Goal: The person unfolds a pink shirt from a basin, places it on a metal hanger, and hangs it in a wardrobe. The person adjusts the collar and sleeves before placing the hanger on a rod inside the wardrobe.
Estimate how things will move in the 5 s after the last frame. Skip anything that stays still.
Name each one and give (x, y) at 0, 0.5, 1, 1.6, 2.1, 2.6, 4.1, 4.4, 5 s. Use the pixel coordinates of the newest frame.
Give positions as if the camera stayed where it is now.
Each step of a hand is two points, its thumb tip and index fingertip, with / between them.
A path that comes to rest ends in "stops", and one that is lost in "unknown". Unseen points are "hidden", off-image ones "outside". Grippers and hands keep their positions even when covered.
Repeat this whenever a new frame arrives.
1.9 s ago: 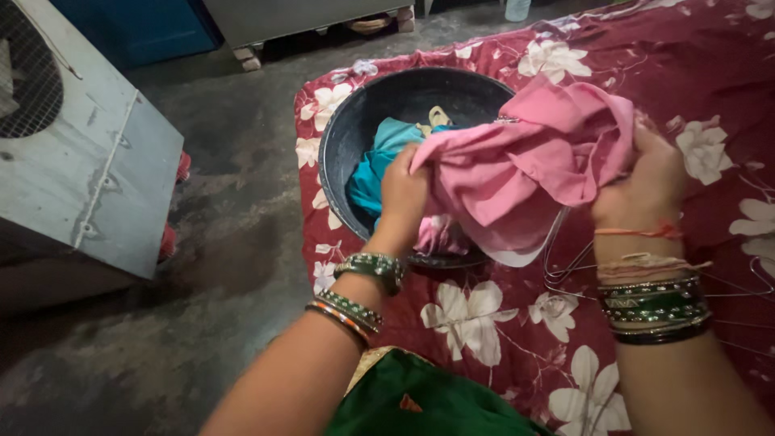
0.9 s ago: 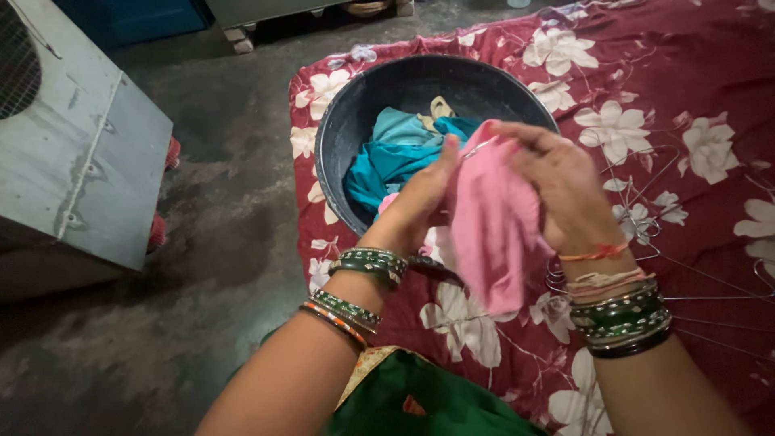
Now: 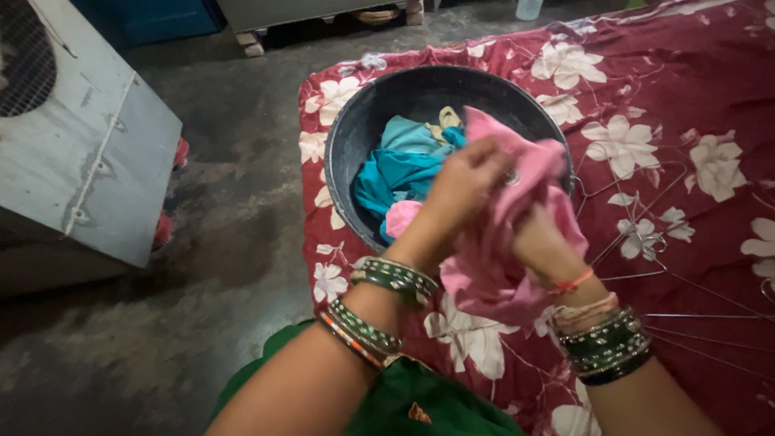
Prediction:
pink shirt: (509, 218) (497, 244) (498, 242) (494, 238) (492, 221) (476, 220) (488, 226) (483, 188) (452, 233)
left hand: (511, 153)/(523, 154) (467, 149)/(477, 148) (480, 150)/(484, 151) (410, 178)/(397, 182) (479, 168)/(478, 155) (427, 147)/(435, 139) (463, 180)/(466, 149) (420, 117)/(434, 100) (457, 161)/(460, 135)
right hand: (503, 200)/(498, 183) (493, 217)/(494, 191) (481, 226)/(480, 207) (595, 136)/(562, 126) (542, 138)/(529, 121) (571, 160)/(569, 158) (562, 130)/(537, 133) (564, 78)/(551, 114) (468, 209)/(468, 204)

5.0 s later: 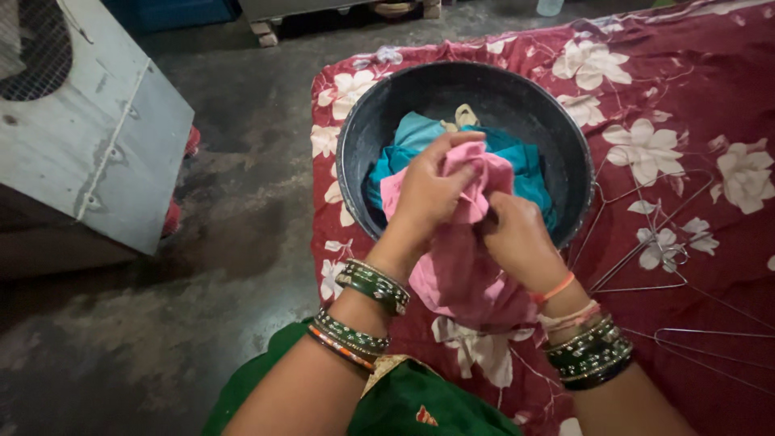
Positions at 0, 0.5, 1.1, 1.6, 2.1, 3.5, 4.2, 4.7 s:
pink shirt: (466, 240) (472, 234) (498, 240) (486, 238) (470, 255) (491, 244) (481, 260) (498, 243)
left hand: (475, 165)/(479, 138) (462, 169)/(459, 146) (494, 187)/(476, 181) (456, 169)/(449, 181) (486, 182)/(485, 188) (470, 178)/(459, 191) (499, 185)/(498, 193) (464, 185)/(458, 187)
right hand: (483, 215)/(483, 210) (503, 212)/(488, 205) (550, 164)/(554, 178) (528, 158)/(538, 145) (492, 239)/(492, 238) (549, 161)/(559, 155) (497, 227)/(500, 226) (596, 153)/(571, 153)

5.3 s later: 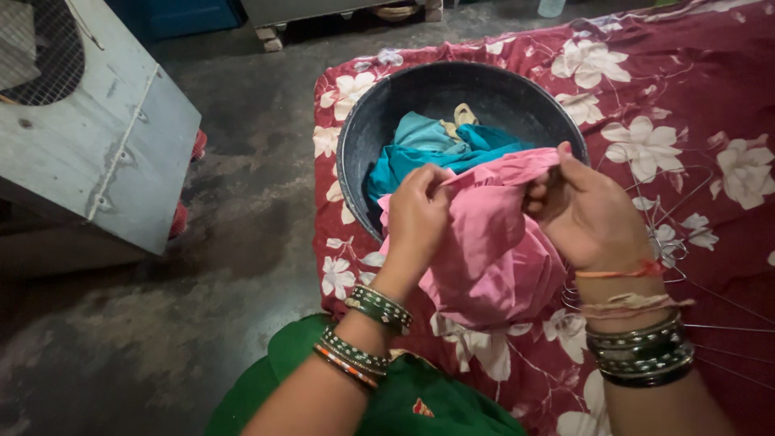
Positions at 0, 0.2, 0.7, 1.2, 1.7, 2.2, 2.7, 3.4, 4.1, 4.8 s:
pink shirt: (487, 240) (483, 242) (472, 250) (487, 236) (469, 229) (459, 232) (483, 207) (472, 216) (458, 224) (478, 225)
left hand: (451, 181)/(449, 180) (436, 181)/(439, 184) (450, 176)/(451, 185) (430, 189)/(431, 187) (419, 188)/(420, 173) (399, 199)/(382, 190) (395, 171)/(395, 178) (408, 198)/(406, 202) (377, 186)/(381, 183) (443, 195)/(427, 170)
right hand: (566, 148)/(551, 158) (548, 158)/(537, 174) (486, 196)/(490, 181) (581, 150)/(561, 147) (520, 181)/(517, 167) (508, 174)/(520, 179) (466, 179)/(453, 167) (470, 236)/(490, 217) (474, 214)/(485, 206) (533, 176)/(522, 168)

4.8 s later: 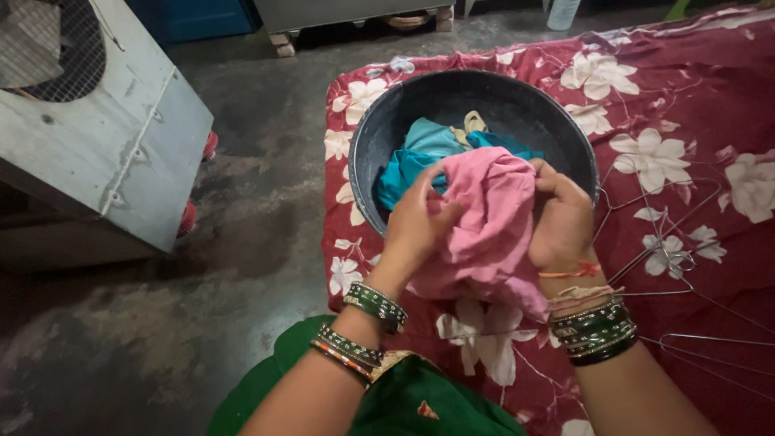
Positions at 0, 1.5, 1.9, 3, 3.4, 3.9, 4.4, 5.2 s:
pink shirt: (487, 228) (476, 248) (486, 232) (486, 252) (490, 243) (483, 242) (491, 230) (486, 238)
left hand: (454, 198)/(439, 174) (447, 193)/(454, 205) (421, 192)/(420, 199) (467, 195)/(468, 186) (460, 212)/(461, 194) (447, 200)/(447, 189) (410, 204)/(404, 198) (425, 183)/(426, 190)
right hand: (542, 181)/(532, 173) (492, 245)/(494, 244) (537, 160)/(538, 160) (491, 221)/(482, 208) (500, 210)/(500, 205) (505, 203)/(508, 200) (579, 170)/(580, 164) (528, 188)/(537, 179)

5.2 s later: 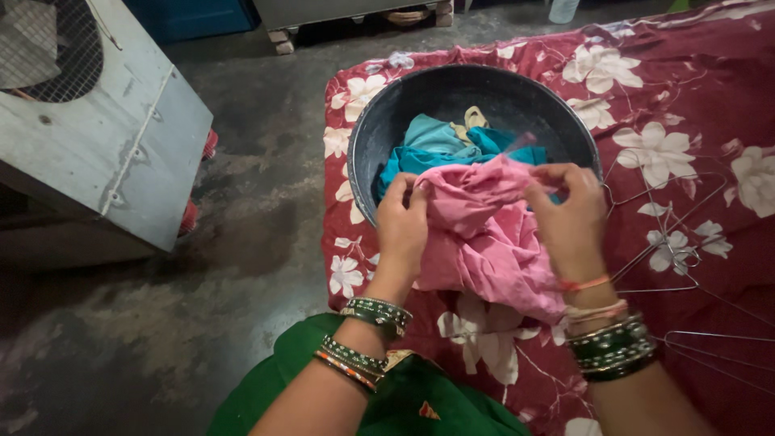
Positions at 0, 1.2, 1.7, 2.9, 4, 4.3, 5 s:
pink shirt: (487, 236) (486, 245) (484, 238) (479, 230) (460, 210) (479, 233) (479, 233)
metal wire hanger: (644, 225) (644, 225) (644, 225) (644, 225) (644, 225) (644, 225) (667, 232)
left hand: (424, 181)/(426, 188) (431, 202)/(428, 198) (444, 221)/(437, 197) (421, 194)/(407, 178) (560, 286)/(590, 244) (562, 279)/(573, 254) (563, 292)/(580, 259)
right hand: (530, 185)/(539, 175) (534, 167)/(551, 152) (498, 238)/(507, 217) (482, 213)/(493, 191) (589, 235)/(584, 237) (592, 260)/(633, 264) (665, 274)/(658, 285)

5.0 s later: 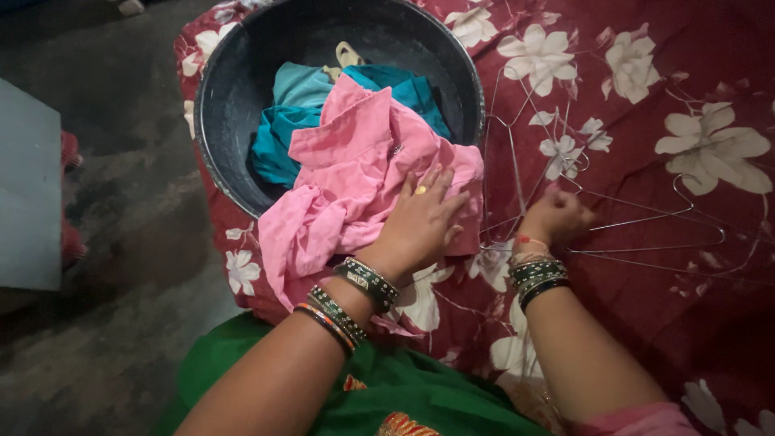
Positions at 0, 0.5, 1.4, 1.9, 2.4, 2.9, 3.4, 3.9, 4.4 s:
pink shirt: (363, 182) (363, 182) (363, 182) (363, 182) (371, 197) (356, 200) (327, 132) (344, 190) (342, 191)
metal wire hanger: (523, 151) (510, 110) (242, 131) (180, 113) (253, 83) (264, 56) outside (270, 45) (259, 76)
left hand: (456, 231)/(465, 193) (440, 172)/(428, 125) (245, 140)/(236, 123) (251, 141)/(264, 129) (329, 219)/(320, 192) (222, 176)/(225, 169) (177, 59)/(180, 38) (242, 144)/(254, 130) (225, 141)/(218, 130)
right hand: (554, 183)/(550, 195) (544, 101)/(534, 107) (422, 136)/(419, 146) (440, 112)/(433, 125) (455, 111)/(447, 130) (465, 114)/(454, 134) (500, 85)/(481, 105) (469, 106)/(460, 119) (461, 116)/(455, 129)

